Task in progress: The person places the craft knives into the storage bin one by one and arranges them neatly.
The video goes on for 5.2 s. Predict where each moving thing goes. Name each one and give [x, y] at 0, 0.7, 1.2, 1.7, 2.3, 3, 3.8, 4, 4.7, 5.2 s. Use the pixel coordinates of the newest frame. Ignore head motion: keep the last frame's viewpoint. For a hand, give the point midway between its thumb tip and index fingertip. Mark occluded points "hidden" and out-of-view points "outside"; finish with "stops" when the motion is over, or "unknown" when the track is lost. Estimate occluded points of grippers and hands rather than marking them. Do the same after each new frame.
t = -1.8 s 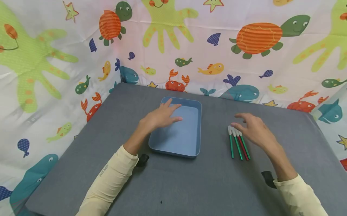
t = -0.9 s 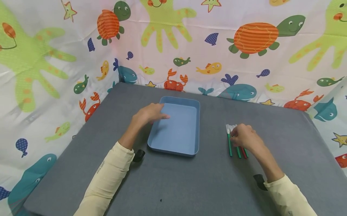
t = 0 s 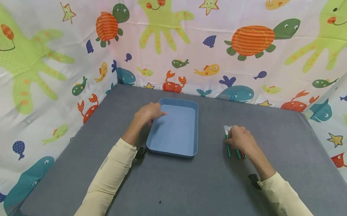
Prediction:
green craft knife with clear cap: [228, 142] [227, 141] [226, 140] [219, 131] [200, 130] [172, 132] [159, 133] [155, 133] stops
right hand: [228, 143] [229, 142] [227, 140] [219, 132] [202, 131] [172, 133] [159, 134] [157, 135] [160, 133] [171, 123]

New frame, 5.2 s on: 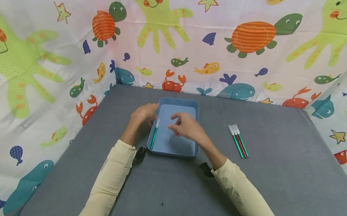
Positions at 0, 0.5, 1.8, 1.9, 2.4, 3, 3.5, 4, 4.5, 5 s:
green craft knife with clear cap: [235, 142] hidden [235, 141] [235, 141] [234, 141] [224, 134] [205, 128] [185, 127] [170, 135] [163, 135]
right hand: [171, 123] [196, 120] [235, 140] [235, 140] [235, 141] [223, 133] [206, 127] [185, 126] [171, 134] [164, 133]

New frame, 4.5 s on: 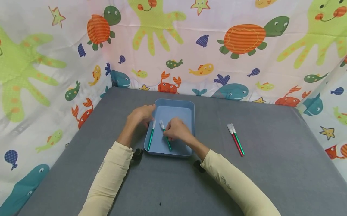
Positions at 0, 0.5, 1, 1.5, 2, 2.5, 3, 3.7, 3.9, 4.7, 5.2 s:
green craft knife with clear cap: [166, 136] [159, 136] [154, 136] stops
right hand: [167, 135] [160, 134] [157, 136] [158, 134] [158, 133] [158, 133] [168, 131] [195, 125] [206, 123] [238, 133] [239, 138]

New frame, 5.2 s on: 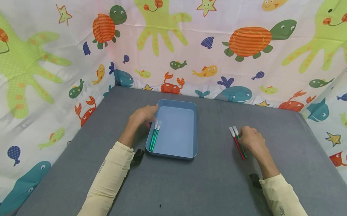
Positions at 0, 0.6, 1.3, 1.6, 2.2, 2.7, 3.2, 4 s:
green craft knife with clear cap: [240, 142] [242, 142] [233, 135] [226, 131] [207, 128] [178, 133] [165, 135] [158, 137]
right hand: [242, 141] [242, 141] [232, 132] [225, 127] [207, 125] [178, 130] [166, 133] [164, 140]

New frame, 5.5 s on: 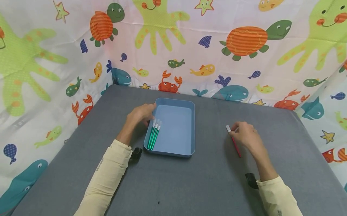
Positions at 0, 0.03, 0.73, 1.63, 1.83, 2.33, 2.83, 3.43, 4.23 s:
red craft knife with clear cap: [233, 141] [233, 141] [233, 141] [232, 141] [230, 140] [221, 134] [201, 130] [181, 132] [165, 136]
right hand: [231, 133] [232, 133] [234, 136] [231, 139] [230, 139] [219, 131] [201, 128] [181, 129] [165, 134]

